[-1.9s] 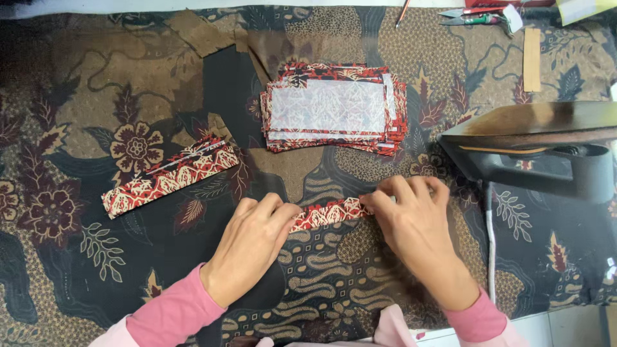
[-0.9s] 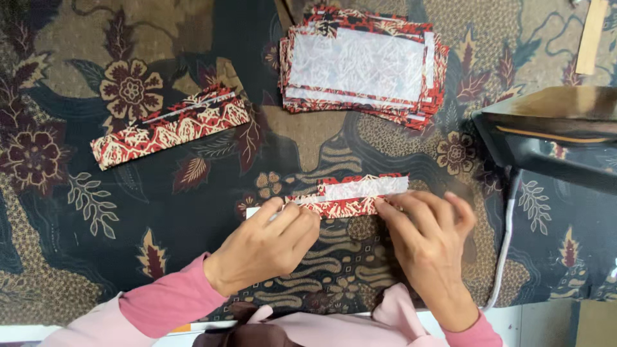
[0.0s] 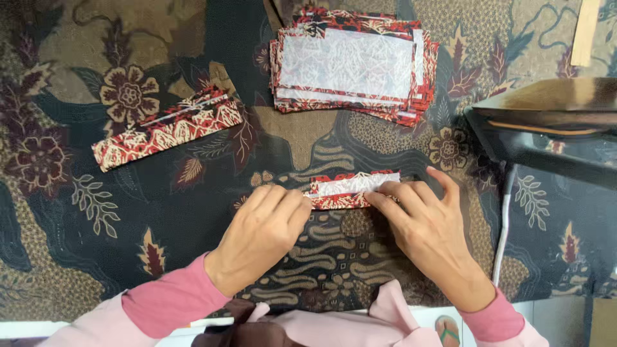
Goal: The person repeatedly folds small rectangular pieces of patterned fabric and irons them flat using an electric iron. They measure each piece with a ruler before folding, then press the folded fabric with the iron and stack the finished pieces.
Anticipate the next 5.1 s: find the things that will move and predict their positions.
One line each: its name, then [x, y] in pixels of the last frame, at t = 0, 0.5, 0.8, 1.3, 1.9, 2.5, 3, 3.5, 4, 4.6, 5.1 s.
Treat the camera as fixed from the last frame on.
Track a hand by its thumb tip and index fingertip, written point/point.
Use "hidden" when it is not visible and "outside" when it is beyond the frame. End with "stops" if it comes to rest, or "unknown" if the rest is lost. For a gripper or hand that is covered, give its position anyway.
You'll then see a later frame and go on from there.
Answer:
grey electric iron: [550, 125] [550, 125] [550, 125] [550, 125] [550, 125] [550, 125] [431, 199] [356, 204] [353, 212] [369, 196] [356, 203]
white paper ruler strip: [323, 196] [323, 199] [324, 201] [264, 212] [110, 240] stops
red patterned fabric piece: [342, 193] [342, 199] [339, 198] [337, 197] [338, 195] [338, 192] [328, 199] hidden hidden [280, 209] [312, 204]
red patterned fabric piece: [345, 64] [345, 64] [345, 64] [345, 64] [345, 64] [345, 64] [345, 64] [345, 64] [345, 80] [358, 108] [358, 108]
left hand: [296, 224]/[303, 207] [290, 211]/[294, 201] [294, 208]/[298, 196] [222, 220]/[258, 199] [306, 252]/[316, 211] [322, 232]/[328, 188] [320, 233]/[327, 194] [319, 136]/[329, 109] [321, 111]/[325, 105] [263, 153]/[263, 143] [250, 204]/[246, 202]
right hand: [389, 218]/[369, 199] [390, 202]/[376, 188] [321, 244]/[339, 184] [296, 264]/[316, 186] [300, 256]/[317, 183] [518, 189]/[586, 188] [421, 217]/[454, 197] [326, 239]/[342, 210] [324, 244]/[341, 221] [350, 219]/[371, 197] [338, 230]/[351, 203]

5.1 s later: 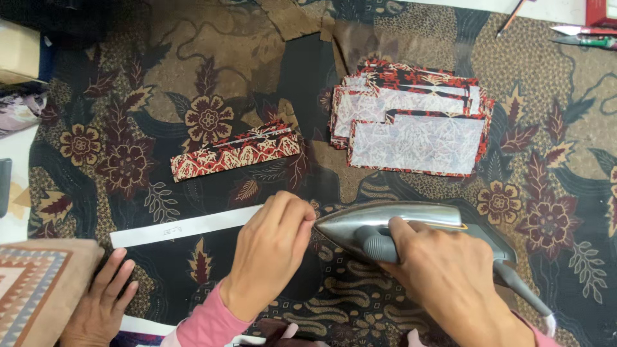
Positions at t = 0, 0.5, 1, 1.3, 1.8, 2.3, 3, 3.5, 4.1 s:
grey electric iron: [405, 234] [478, 256] [495, 252] [610, 197] outside stops
white paper ruler strip: [188, 227] [188, 227] [188, 227] [188, 227] [188, 227] [219, 235] [385, 247] [387, 242] [382, 236]
red patterned fabric piece: [365, 228] [391, 228] [400, 230] [388, 231] [247, 167] stops
red patterned fabric piece: [416, 144] [416, 144] [416, 144] [416, 144] [416, 144] [398, 216] [392, 240] [392, 240] [396, 234]
left hand: [309, 221]/[306, 217] [364, 226]/[366, 216] [372, 214]/[379, 202] [368, 231]/[372, 218] [232, 206]/[226, 190] [242, 234]/[235, 223] [331, 238]/[334, 226] [334, 232]/[335, 226] [347, 271]/[352, 244]
right hand: [383, 258]/[399, 234] [447, 266]/[485, 258] [489, 256]/[515, 243] [611, 219]/[583, 205] [424, 240]/[434, 206] [398, 278]/[403, 241] [445, 263]/[471, 245] [447, 255]/[481, 240] [427, 280]/[431, 249]

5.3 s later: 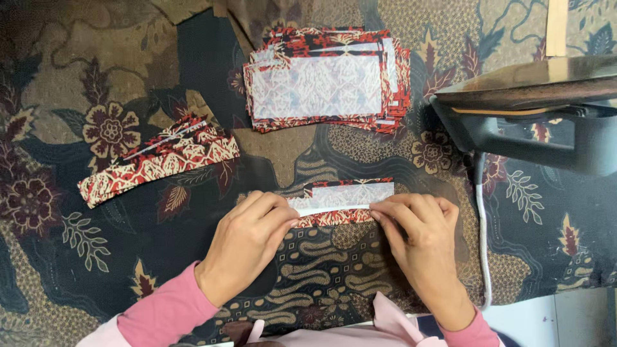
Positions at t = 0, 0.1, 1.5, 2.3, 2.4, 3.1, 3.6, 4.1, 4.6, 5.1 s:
grey electric iron: [530, 110] [530, 110] [530, 110] [530, 110] [530, 110] [530, 110] [530, 110] [538, 106] [406, 215] [361, 222]
white paper ruler strip: [323, 209] [323, 210] hidden [324, 213] [327, 215] [141, 260] [131, 261] stops
red patterned fabric piece: [339, 204] [340, 205] [343, 201] [343, 210] [345, 210] [344, 211] [339, 208] [345, 206] [317, 229] [317, 229]
left hand: [291, 226]/[293, 218] [291, 226]/[293, 217] [292, 227]/[303, 208] [298, 227]/[302, 220] [290, 231]/[307, 217] [135, 260]/[142, 236] [338, 257]/[339, 209] [339, 253]/[343, 208] [264, 231]/[279, 222] [310, 123]/[307, 114]
right hand: [376, 216]/[377, 206] [376, 216]/[376, 206] [384, 208]/[378, 199] [313, 281]/[327, 204] [312, 282]/[326, 202] [312, 279]/[326, 201] [345, 264]/[386, 195] [523, 146]/[547, 140] [382, 247]/[401, 220] [332, 254]/[350, 228]

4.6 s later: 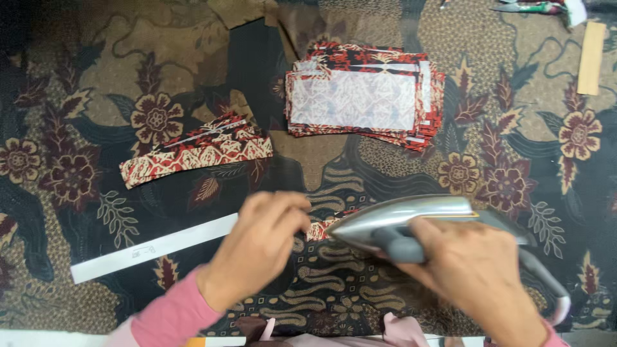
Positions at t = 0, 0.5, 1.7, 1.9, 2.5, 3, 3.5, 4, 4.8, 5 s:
grey electric iron: [424, 229] [381, 230] [439, 236] [428, 235] [475, 226] [566, 159] [613, 166] stops
white paper ruler strip: [157, 248] [157, 248] [157, 248] [157, 248] [157, 248] [157, 248] hidden hidden [199, 214] [200, 222]
red patterned fabric piece: [337, 227] [337, 227] [337, 227] [337, 227] [378, 218] [292, 189] [209, 161] stops
red patterned fabric piece: [353, 100] [350, 105] [390, 159] [390, 159] [390, 159] [390, 159] [390, 159] [390, 159] [375, 201] [370, 200]
left hand: [288, 232]/[304, 224] [337, 136]/[335, 128] [324, 259]/[353, 209] [324, 259]/[359, 233] [359, 217]/[358, 200] [275, 206]/[280, 177] [229, 190]/[230, 165] [219, 220]/[216, 195] [226, 210]/[212, 203] [236, 211]/[222, 199]
right hand: [399, 260]/[418, 235] [351, 262]/[369, 237] [401, 253]/[426, 232] [395, 255]/[417, 231] [483, 231]/[498, 214] [542, 194]/[545, 190] [512, 335]/[499, 304] [485, 280]/[473, 242] [376, 253]/[373, 224] [489, 311]/[504, 269]

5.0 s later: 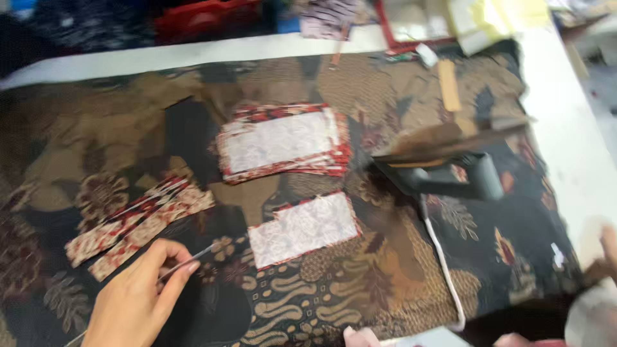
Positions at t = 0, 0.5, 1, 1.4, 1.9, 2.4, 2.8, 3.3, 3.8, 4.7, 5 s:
white paper ruler strip: [159, 280] [236, 279] [308, 231] [307, 227] [306, 226] [299, 217] [301, 220] [303, 216] [300, 219] [303, 225] [304, 227]
red patterned fabric piece: [304, 229] [304, 229] [304, 229] [304, 229] [304, 229] [307, 202] [308, 206] [312, 203] [312, 206] [310, 224] [308, 224]
left hand: [195, 262]/[180, 254] [289, 271]/[282, 263] [264, 242]/[264, 232] [260, 238]/[257, 235] [263, 251]/[278, 235] [282, 252]/[285, 230] [286, 251]/[284, 229] [275, 234]/[279, 225] [280, 247]/[288, 229] stops
right hand: [417, 293]/[415, 252] [371, 295]/[367, 253] [361, 214]/[373, 196] [353, 212]/[373, 196] [354, 214]/[353, 204] [338, 250]/[344, 204] [343, 226]/[344, 203] [344, 210]/[348, 201] [353, 222]/[340, 207] [357, 214]/[345, 207] [337, 241]/[329, 206]

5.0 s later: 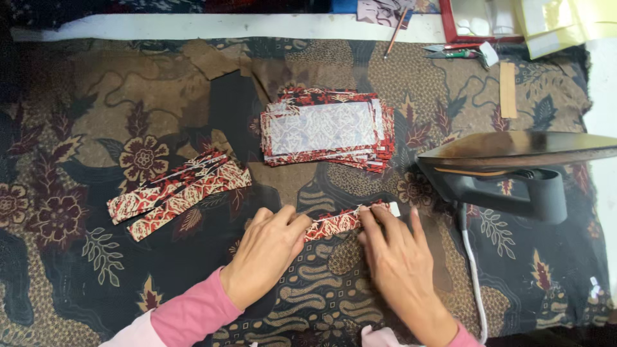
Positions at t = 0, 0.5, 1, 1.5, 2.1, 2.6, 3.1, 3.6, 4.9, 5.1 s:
grey electric iron: [509, 172] [509, 172] [509, 172] [509, 172] [450, 209] [360, 226] [350, 229] [393, 229] [445, 247] [461, 245]
white paper ruler strip: [328, 223] [323, 232] [161, 280] [157, 285] stops
red patterned fabric piece: [337, 223] [340, 223] [343, 223] [339, 223] [340, 224] [329, 228] [318, 232] [306, 237] [355, 223] [365, 219]
red patterned fabric piece: [322, 127] [322, 127] [322, 127] [322, 127] [322, 127] [322, 127] [318, 126] [363, 172] [355, 173] [355, 173]
left hand: [301, 238]/[309, 223] [272, 246]/[297, 230] [178, 267]/[182, 245] [330, 259]/[338, 219] [326, 257]/[339, 221] [283, 192]/[292, 171] [301, 155]/[299, 152] [316, 184]/[321, 174] [328, 223]/[336, 212] [337, 212]/[343, 203]
right hand: [362, 243]/[359, 206] [312, 290]/[321, 218] [315, 290]/[323, 219] [349, 276]/[386, 213] [450, 229]/[479, 220] [331, 255]/[342, 232] [329, 256]/[341, 234] [363, 248]/[381, 230] [411, 245]/[450, 239] [431, 240]/[463, 234]

